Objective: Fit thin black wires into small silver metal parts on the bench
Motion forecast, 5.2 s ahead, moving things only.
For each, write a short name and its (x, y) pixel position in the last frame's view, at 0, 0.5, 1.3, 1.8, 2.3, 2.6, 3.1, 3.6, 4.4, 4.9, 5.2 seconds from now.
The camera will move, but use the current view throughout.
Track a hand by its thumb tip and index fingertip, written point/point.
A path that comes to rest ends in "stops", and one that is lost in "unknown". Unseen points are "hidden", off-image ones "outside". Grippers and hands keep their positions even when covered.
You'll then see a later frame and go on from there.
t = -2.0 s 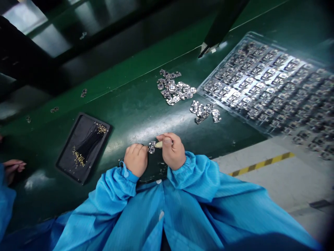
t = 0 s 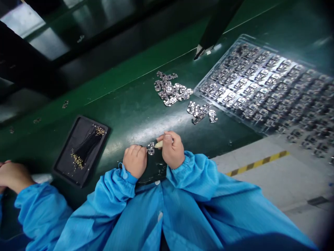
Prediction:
cream pointed stick tool: (159, 144) (158, 145) hidden hidden hidden hidden hidden (168, 164) (157, 145) (157, 145) (158, 141)
small silver metal part: (151, 149) (151, 148) (104, 123) (62, 102) stops
small silver metal part: hidden hidden hidden hidden (171, 132) (150, 147) (146, 149) (143, 151) (148, 148) (148, 148) (138, 133)
left hand: (146, 151)/(146, 150) (147, 151)/(147, 150) (146, 153)/(145, 151) (96, 127)/(89, 120) (94, 141)/(94, 140) (116, 148)/(117, 144) (135, 156)/(137, 152) (147, 156)/(149, 153) (149, 152)/(149, 149) stops
right hand: (164, 137)/(163, 133) (161, 139)/(161, 134) (140, 146)/(141, 144) (195, 118)/(194, 113) (172, 135)/(165, 132) (153, 156)/(150, 153) (149, 152)/(146, 159) (154, 144)/(153, 148) (162, 141)/(162, 134) (161, 141)/(159, 135) (147, 145)/(145, 144)

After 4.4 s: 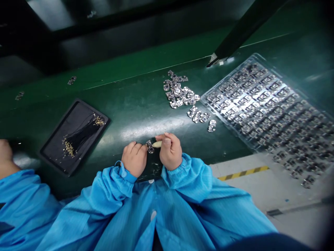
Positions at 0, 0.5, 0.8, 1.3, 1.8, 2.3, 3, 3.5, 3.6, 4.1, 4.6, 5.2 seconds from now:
cream pointed stick tool: (157, 144) (156, 145) (158, 141) (161, 135) hidden hidden hidden (165, 165) (167, 157) (160, 139) hidden hidden
small silver metal part: (150, 146) (150, 146) (143, 129) (130, 97) (87, 78) stops
small silver metal part: hidden hidden hidden hidden hidden hidden (150, 141) (151, 140) (151, 140) (150, 140) (149, 142) (105, 77)
left hand: (146, 150)/(147, 147) (146, 149)/(147, 147) (144, 150)/(145, 147) (121, 115)/(117, 109) unknown
right hand: (163, 141)/(163, 134) (161, 141)/(161, 135) (147, 143)/(144, 141) (164, 117)/(160, 116) (169, 106)/(172, 106) (150, 131)/(157, 131) (150, 148)/(147, 145) (154, 145)/(153, 149) (160, 137)/(159, 141) (167, 134)/(166, 129) (152, 136)/(148, 136) (185, 108)/(181, 104)

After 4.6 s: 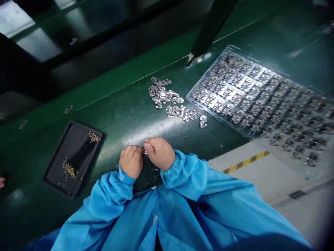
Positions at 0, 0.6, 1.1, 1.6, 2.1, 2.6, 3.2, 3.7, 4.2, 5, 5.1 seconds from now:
cream pointed stick tool: hidden hidden hidden hidden hidden (163, 171) (169, 176) (175, 180) (163, 151) (156, 153) (156, 153)
small silver metal part: (145, 150) (93, 98) stops
left hand: (142, 151)/(142, 150) (90, 130)/(81, 123) (86, 149)/(86, 148) (99, 155)/(101, 151) (120, 160)/(122, 156) (132, 165)/(133, 160) (150, 167)/(148, 161) (149, 167)/(150, 162) (148, 158)/(149, 156) stops
right hand: (145, 145)/(143, 145) (173, 111)/(170, 107) (165, 117)/(165, 117) (146, 155)/(153, 155) (146, 146)/(151, 153) (144, 152)/(141, 156) (151, 161)/(147, 164) (154, 157)/(157, 166) (169, 139)/(168, 132) (157, 150)/(152, 147) (149, 154)/(145, 152)

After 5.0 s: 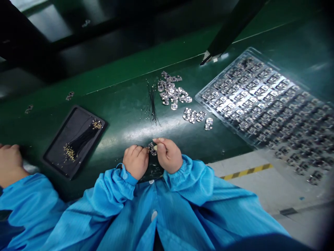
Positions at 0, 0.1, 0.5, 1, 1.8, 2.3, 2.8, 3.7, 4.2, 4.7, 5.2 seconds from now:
cream pointed stick tool: (156, 148) (156, 147) (160, 146) (164, 145) hidden hidden (161, 140) (165, 141) (165, 142) (170, 138) hidden
small silver metal part: (152, 149) (152, 149) (152, 149) (112, 98) (19, 103) stops
bunch of thin black wires: (152, 105) (152, 105) (152, 105) (152, 105) (152, 105) (152, 105) (152, 105) (152, 105) (150, 99) (138, 101) (130, 104)
left hand: (147, 152)/(148, 150) (147, 152)/(147, 151) (147, 152)/(147, 151) (106, 104)/(109, 102) (73, 108)/(80, 107) (73, 117)/(81, 112) (87, 123)/(84, 118) (141, 108)/(136, 102) (156, 106)/(145, 98) (139, 109)/(135, 107) (131, 113)/(129, 112)
right hand: (157, 145)/(152, 141) (149, 147)/(145, 145) (155, 136)/(152, 131) (167, 129)/(164, 126) unknown

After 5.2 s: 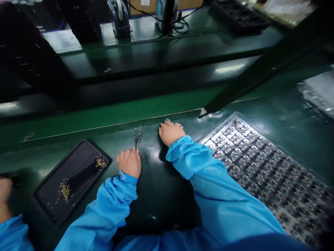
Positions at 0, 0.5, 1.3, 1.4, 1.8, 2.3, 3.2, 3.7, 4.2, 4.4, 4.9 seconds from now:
bunch of thin black wires: (137, 142) (134, 145) (142, 170) (142, 170) (140, 169) (139, 191) (153, 200) (155, 201) (154, 204) stops
left hand: (137, 151)/(134, 148) (136, 155)/(133, 151) (138, 192)/(135, 182) (140, 194)/(137, 183) (158, 212)/(159, 199) (142, 205)/(140, 190) (144, 202)/(145, 196) (142, 202)/(143, 196) (142, 201)/(143, 196) (140, 200)/(140, 190) (170, 236)/(173, 229)
right hand: (160, 128)/(161, 125) (150, 159)/(148, 152) (162, 180)/(159, 171) (160, 179)/(158, 171) (143, 182)/(143, 172) (151, 189)/(148, 181) (170, 205)/(166, 194) (169, 208)/(164, 195) (169, 208)/(166, 210) (180, 210)/(179, 217) (174, 237)/(170, 239)

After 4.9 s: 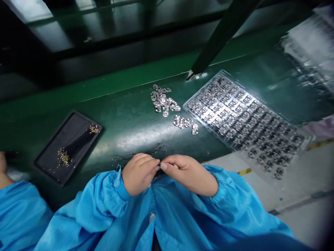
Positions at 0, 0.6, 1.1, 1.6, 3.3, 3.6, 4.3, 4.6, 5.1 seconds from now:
cream pointed stick tool: hidden hidden (181, 163) (161, 162) hidden hidden (165, 150) (162, 152) (163, 155)
left hand: (158, 167)/(162, 164) (144, 158)/(145, 152) (120, 152)/(119, 140) (141, 146)/(145, 142) unknown
right hand: (162, 165)/(159, 171) (179, 150)/(174, 154) (175, 139)/(169, 144) (146, 142)/(143, 149) (146, 150)/(148, 149) (145, 155)/(146, 155) (156, 133)/(152, 137) (151, 135)/(146, 139) (149, 137)/(144, 142)

